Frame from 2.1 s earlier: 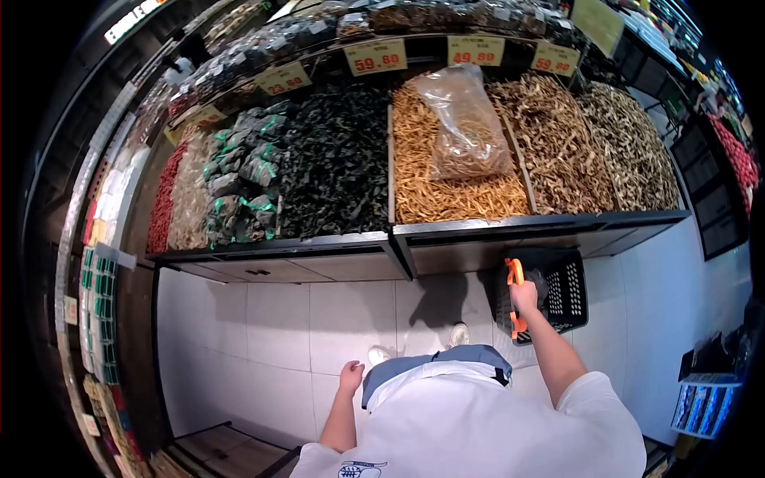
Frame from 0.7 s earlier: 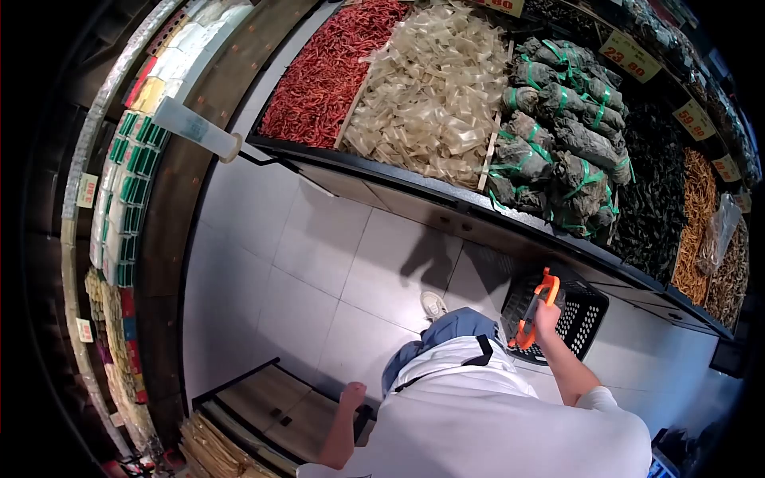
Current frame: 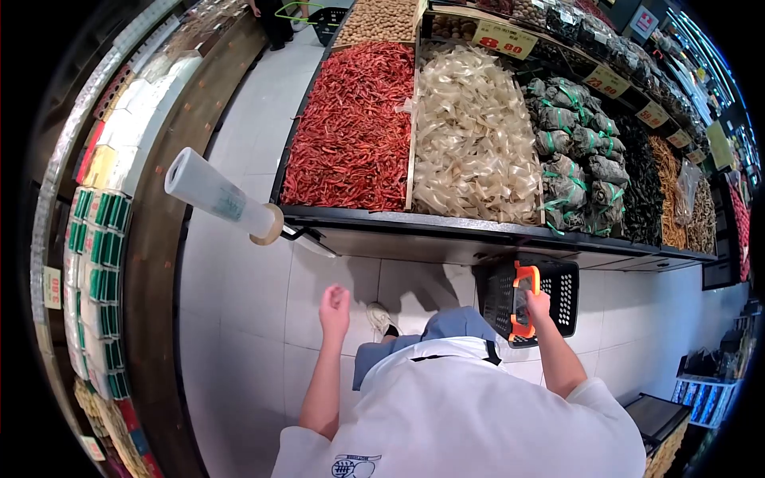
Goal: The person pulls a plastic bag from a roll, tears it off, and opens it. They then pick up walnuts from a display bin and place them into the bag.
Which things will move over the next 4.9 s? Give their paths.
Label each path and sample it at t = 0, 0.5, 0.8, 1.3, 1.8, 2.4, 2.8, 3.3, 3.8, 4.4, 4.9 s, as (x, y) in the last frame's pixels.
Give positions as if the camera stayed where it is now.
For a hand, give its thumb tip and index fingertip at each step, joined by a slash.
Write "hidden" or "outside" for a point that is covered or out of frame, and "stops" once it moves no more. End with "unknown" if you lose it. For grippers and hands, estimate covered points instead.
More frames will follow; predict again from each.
black shopping basket with orange handle: (535, 301) (499, 289) stops
roll of plastic bags: (221, 196) (221, 196) (213, 192) (217, 194) (217, 195) (220, 195) (201, 187) (212, 187) (210, 188) stops
clear plastic bag: hidden hidden hidden hidden hidden hidden hidden hidden (219, 183) (240, 212) (246, 197)
left hand: (346, 293)/(340, 286) (218, 205)/(207, 194) (164, 169)/(208, 155) (185, 175)/(202, 159) (186, 195)/(213, 174) (188, 197)/(201, 182) (187, 190)/(201, 178) (196, 198)/(209, 188) (205, 196)/(210, 188) (214, 200)/(202, 195) (229, 202)/(213, 192)
right hand: (526, 291)/(527, 299) (445, 274)/(458, 254) (406, 272)/(409, 263) (415, 260)/(415, 259) (416, 252)/(415, 255) (350, 228)/(351, 221) (197, 211)/(200, 159) (206, 191)/(197, 178) (218, 185)/(229, 177) (241, 190)/(246, 186) (264, 180)/(268, 177)

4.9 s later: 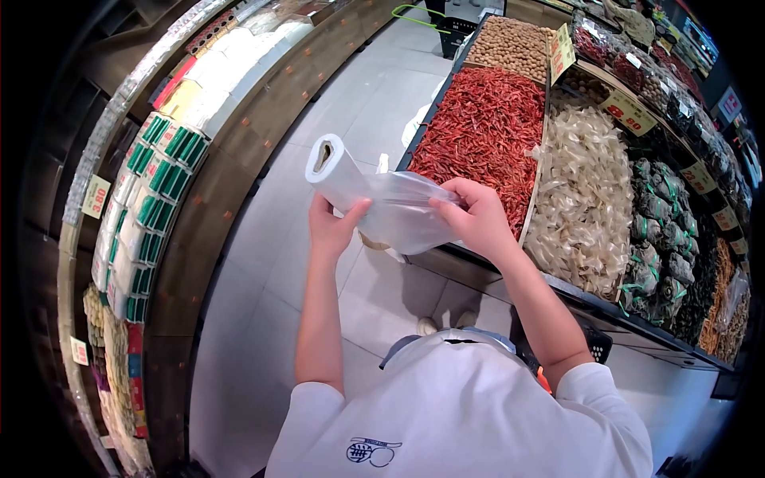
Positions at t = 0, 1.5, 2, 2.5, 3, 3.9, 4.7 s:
clear plastic bag: (404, 212) (475, 217) (486, 214) (493, 287) (378, 236) (364, 232) (390, 229)
left hand: (370, 203)/(347, 183) (364, 180)/(331, 160) (356, 181)/(331, 158) (326, 181)/(330, 157) (335, 177)/(341, 162) (328, 177)/(314, 141) (321, 183)/(312, 139)
right hand: (433, 203)/(434, 199) (575, 213)/(571, 214) (601, 232)/(597, 232) (571, 243)/(526, 242) (351, 176)/(375, 188) (339, 189)/(348, 182) (389, 186)/(385, 188)

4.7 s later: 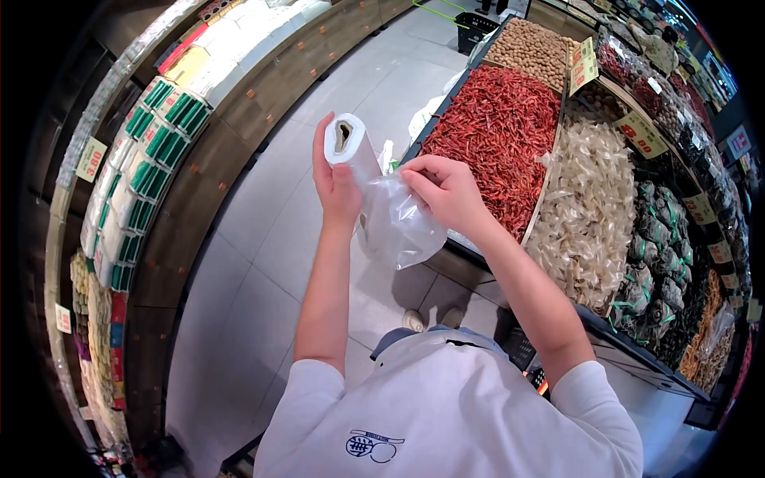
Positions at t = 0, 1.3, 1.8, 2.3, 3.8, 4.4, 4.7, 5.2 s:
black shopping basket with orange handle: (519, 348) (519, 348) (519, 348) (519, 348) (600, 404) (611, 434) (627, 432) (640, 428)
roll of plastic bags: (351, 153) (355, 169) (351, 180) (352, 177) (352, 177) hidden hidden hidden
clear plastic bag: (402, 222) (444, 261) (461, 281) (465, 295) (532, 368) (577, 408) (603, 397) (610, 410)
left hand: (338, 167)/(329, 117) (330, 169)/(333, 126) (340, 190)/(327, 169) (380, 267)/(388, 271) (533, 367)/(536, 361) (579, 406)/(587, 406) (597, 412)/(603, 412) (609, 420)/(611, 418)
right hand: (406, 178)/(401, 179) (483, 241)/(478, 245) (498, 270)/(493, 272) (504, 287)/(499, 289) (559, 381)/(555, 390) (586, 405)/(581, 411) (588, 414)/(586, 420) (606, 429)/(602, 432)

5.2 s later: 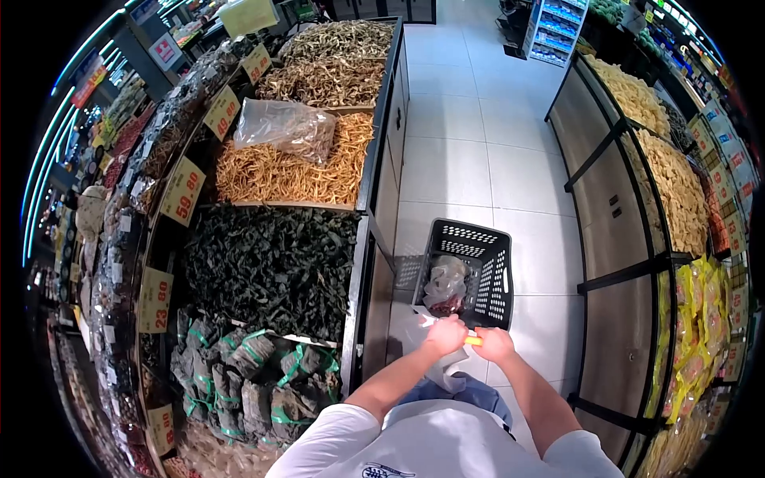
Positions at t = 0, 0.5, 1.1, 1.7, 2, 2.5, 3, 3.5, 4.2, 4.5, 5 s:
black shopping basket with orange handle: (464, 275) (480, 196) (471, 133) (467, 93) (469, 72) (453, 49) (449, 35) (439, 25) (421, 22) (415, 20) (406, 16)
clear plastic bag: (442, 353) (451, 265) (462, 187) (439, 130) (446, 101) (442, 74) (442, 55) (440, 41) (428, 36) (428, 35) (421, 25)
left hand: (459, 338)/(455, 335) (476, 250)/(472, 249) (475, 176)/(470, 178) (473, 124)/(470, 126) (471, 99)/(469, 100) (466, 69)/(465, 71) (461, 51)/(459, 51) (452, 38)/(450, 37) (442, 29)/(440, 30) (439, 26)/(437, 27) (425, 21)/(423, 21)
right hand: (473, 342)/(480, 340) (490, 250)/(496, 248) (487, 178)/(491, 178) (484, 125)/(487, 124) (482, 98)/(485, 99) (474, 68)/(474, 68) (468, 50)/(470, 50) (458, 37)/(460, 36) (446, 27)/(447, 27) (441, 23)/(442, 23) (428, 19)/(429, 18)

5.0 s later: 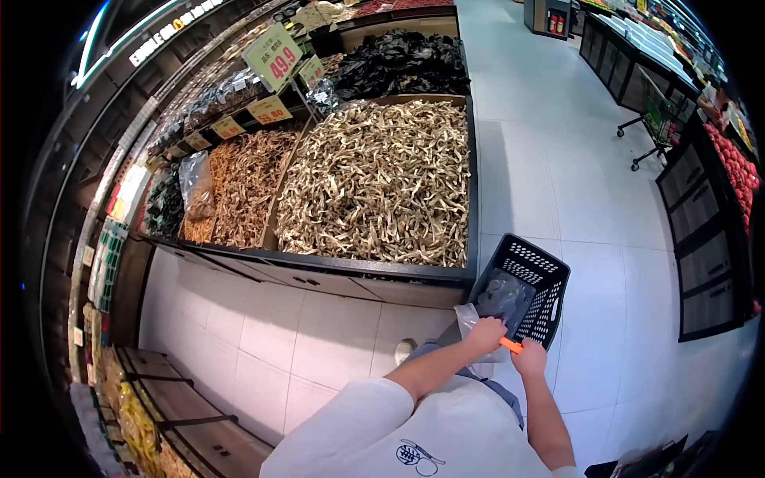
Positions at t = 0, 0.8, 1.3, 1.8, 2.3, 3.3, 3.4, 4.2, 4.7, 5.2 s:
black shopping basket with orange handle: (520, 293) (537, 242) (555, 204) (552, 162) (535, 122) (500, 66) (497, 62) (468, 42) (444, 42) (416, 44)
clear plastic bag: (472, 329) (492, 296) (525, 257) (530, 206) (545, 160) (511, 88) (506, 83) (487, 59) (468, 48) (446, 45)
left hand: (498, 341)/(498, 335) (521, 283)/(521, 283) (535, 239)/(537, 237) (544, 192)/(544, 189) (537, 148)/(537, 143) (515, 78)/(510, 74) (509, 72)/(505, 69) (487, 48)/(481, 46) (470, 40)/(462, 40) (440, 37)/(430, 37)
right hand: (514, 348)/(522, 350) (543, 295)/(549, 296) (558, 247)/(563, 244) (565, 198)/(568, 196) (560, 148)/(562, 148) (525, 78)/(526, 77) (521, 74)/(522, 73) (490, 43)/(489, 43) (465, 38)/(465, 39) (431, 38)/(432, 40)

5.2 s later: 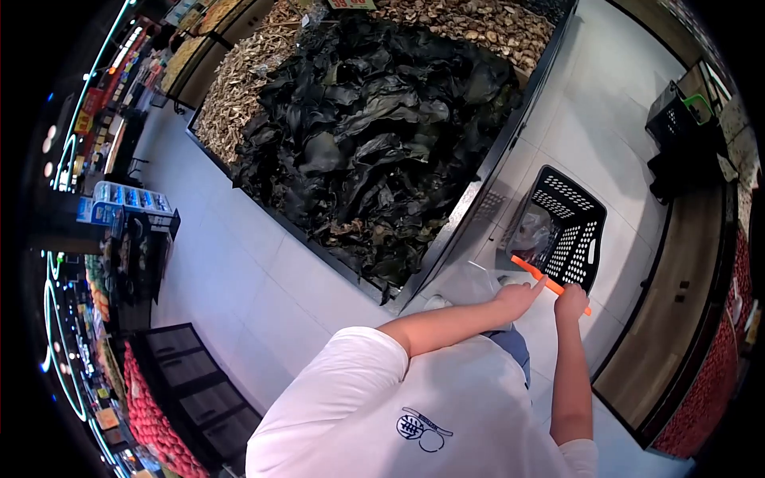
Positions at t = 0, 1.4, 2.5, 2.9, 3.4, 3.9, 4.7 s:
black shopping basket with orange handle: (553, 233) (594, 63) (612, 27) (614, 20) (622, 14) (625, 8) outside
clear plastic bag: (469, 287) (559, 87) (585, 33) (588, 21) (596, 10) (603, 4) outside
left hand: (521, 301)/(543, 277) (590, 92)/(593, 78) (604, 40)/(606, 32) (607, 30)/(610, 24) (611, 19)/(614, 15) (617, 13)/(621, 10) (621, 2)/(625, 2)
right hand: (568, 293)/(564, 292) (598, 85)/(602, 73) (611, 39)/(612, 36) (615, 31)/(616, 31) (618, 19)/(619, 22) (623, 13)/(623, 14) (629, 11)/(631, 13)

